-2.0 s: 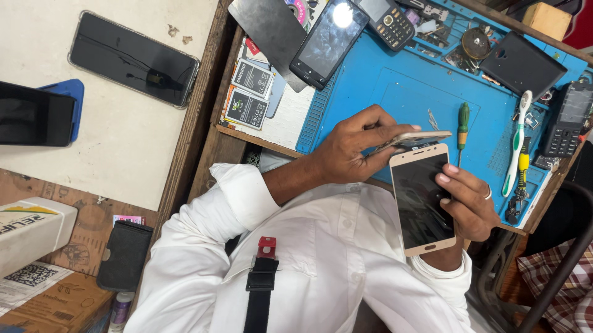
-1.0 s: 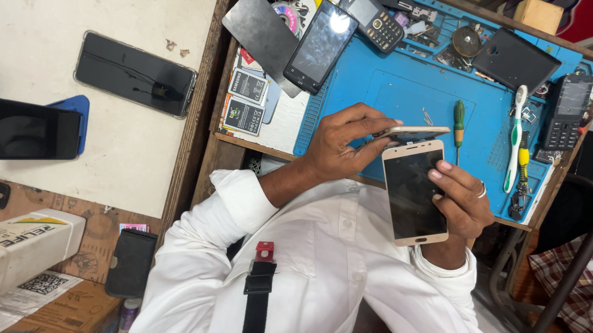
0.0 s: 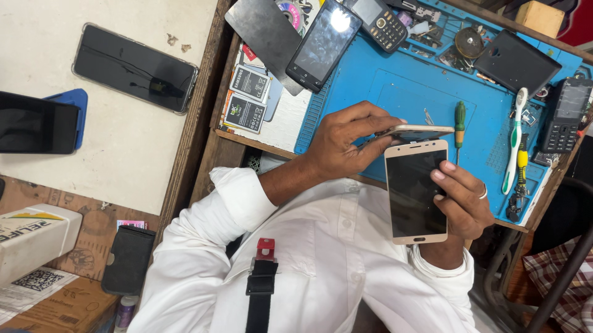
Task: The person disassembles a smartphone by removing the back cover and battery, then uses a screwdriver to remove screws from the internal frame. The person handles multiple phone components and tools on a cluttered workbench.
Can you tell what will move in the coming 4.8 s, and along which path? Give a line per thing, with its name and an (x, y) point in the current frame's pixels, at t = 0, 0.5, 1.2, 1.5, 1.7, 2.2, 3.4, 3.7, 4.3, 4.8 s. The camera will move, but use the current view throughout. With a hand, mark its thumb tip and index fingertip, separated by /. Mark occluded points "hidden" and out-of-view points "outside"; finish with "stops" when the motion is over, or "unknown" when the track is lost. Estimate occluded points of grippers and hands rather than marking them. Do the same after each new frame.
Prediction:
gold phone display panel: (417, 192) (418, 191) (417, 190) (412, 184) (409, 170) (412, 128) (360, 96) (377, 115) (380, 116) (385, 116)
opened phone body with battery: (416, 131) (415, 131) (415, 131) (409, 126) (380, 133) (383, 146) (392, 142) (398, 132) stops
left hand: (391, 141)/(401, 122) (391, 142)/(400, 123) (390, 141)/(397, 127) (388, 135)/(393, 125) (384, 125)/(385, 120) (374, 125)/(354, 65) (362, 157)/(385, 79) (361, 165)/(397, 88) (360, 166)/(389, 86) (367, 167)/(389, 90)
right hand: (429, 186)/(442, 195) (429, 185)/(442, 195) (429, 184)/(444, 193) (425, 176)/(438, 186) (411, 166)/(430, 168) (402, 132)/(423, 113) (389, 179)/(400, 147) (406, 161)/(399, 140) (377, 160)/(375, 146) (379, 158)/(374, 142)

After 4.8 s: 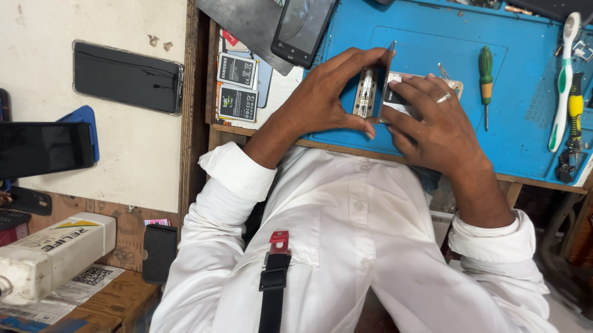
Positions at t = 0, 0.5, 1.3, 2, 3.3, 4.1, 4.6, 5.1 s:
gold phone display panel: (386, 81) (381, 90) (383, 96) stops
left hand: (374, 140)/(386, 51) (377, 138)/(389, 56) (374, 138)/(389, 58) (370, 134)/(391, 61) (369, 136)/(391, 62) (364, 136)/(389, 61) (364, 136)/(389, 62) (367, 138)/(390, 57)
right hand: (391, 128)/(382, 112) (391, 127)/(382, 113) (392, 130)/(384, 116) (370, 129)/(381, 117) (381, 129)/(375, 117) (388, 133)/(381, 120) stops

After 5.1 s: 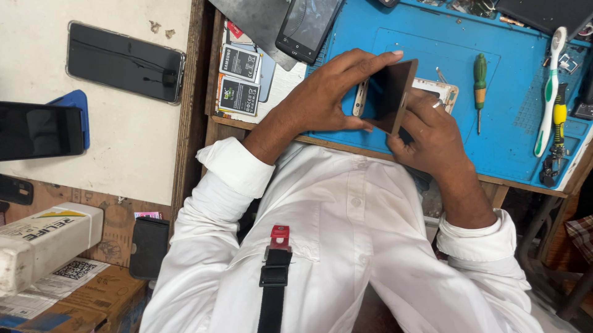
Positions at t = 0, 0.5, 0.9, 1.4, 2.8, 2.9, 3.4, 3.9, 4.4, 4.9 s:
right hand: (393, 130)/(390, 113) (385, 132)/(375, 117) (383, 133)/(375, 115) (386, 132)/(375, 113) (377, 131)/(368, 116) (378, 129)/(370, 112) (379, 129)/(374, 103) (386, 125)/(384, 107) (375, 125)/(373, 110) (372, 123)/(372, 105)

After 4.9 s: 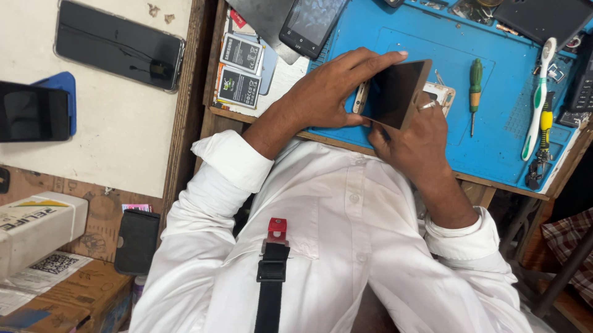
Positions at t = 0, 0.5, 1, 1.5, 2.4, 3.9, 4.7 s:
gold phone display panel: (398, 94) (395, 94) (397, 94) (396, 93) (390, 91) (372, 105) (370, 103)
green-handled screwdriver: (474, 94) (474, 94) (474, 94) (474, 94) (474, 94) hidden (499, 81)
left hand: (365, 124)/(401, 55) (366, 127)/(400, 55) (365, 126)/(401, 56) (364, 126)/(400, 55) (370, 125)/(400, 52) (356, 133)/(381, 73) (358, 133)/(377, 69)
right hand: (373, 120)/(374, 102) (374, 120)/(374, 106) (374, 124)/(373, 108) (377, 125)/(380, 107) (480, 98)/(491, 86) (457, 83)/(457, 60) (450, 99)/(453, 92)

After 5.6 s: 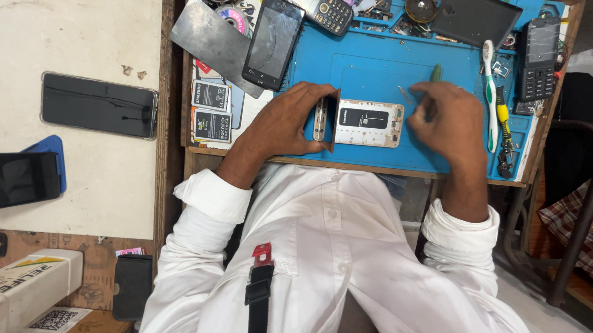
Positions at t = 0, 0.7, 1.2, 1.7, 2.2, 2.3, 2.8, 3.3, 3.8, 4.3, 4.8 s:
green-handled screwdriver: (434, 83) (432, 95) (432, 90) (433, 92) (430, 99) stops
right hand: (421, 110)/(414, 91) (420, 116)/(419, 110) (410, 114)/(415, 111) (409, 114)/(412, 111) (423, 103)/(424, 101) (423, 101)/(422, 97) (425, 114)/(424, 113) (410, 119)/(413, 115) (408, 122)/(412, 120) (410, 112)/(414, 113) (457, 98)/(457, 100)

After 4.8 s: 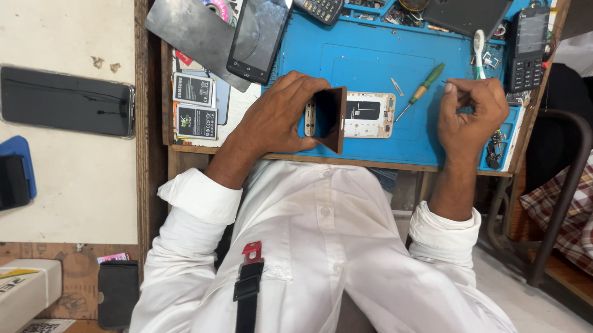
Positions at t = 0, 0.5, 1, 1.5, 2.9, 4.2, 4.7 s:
gold phone display panel: (331, 119) (326, 116) (327, 117) (328, 116) (329, 114) (337, 167) (336, 164)
opened phone body with battery: (350, 115) (350, 115) (350, 115) (350, 115) (350, 115) (360, 103) (359, 102)
left hand: (317, 138)/(326, 87) (320, 137)/(325, 84) (320, 137)/(326, 84) (318, 136)/(327, 84) (318, 137)/(327, 84) (330, 132)/(324, 113) (332, 136)/(322, 112)
right hand: (450, 84)/(450, 87) (420, 114)/(420, 110) (398, 129)/(399, 122) (400, 130)/(401, 127) (395, 129)/(396, 125) (369, 134)/(373, 129) (351, 135)/(356, 133)

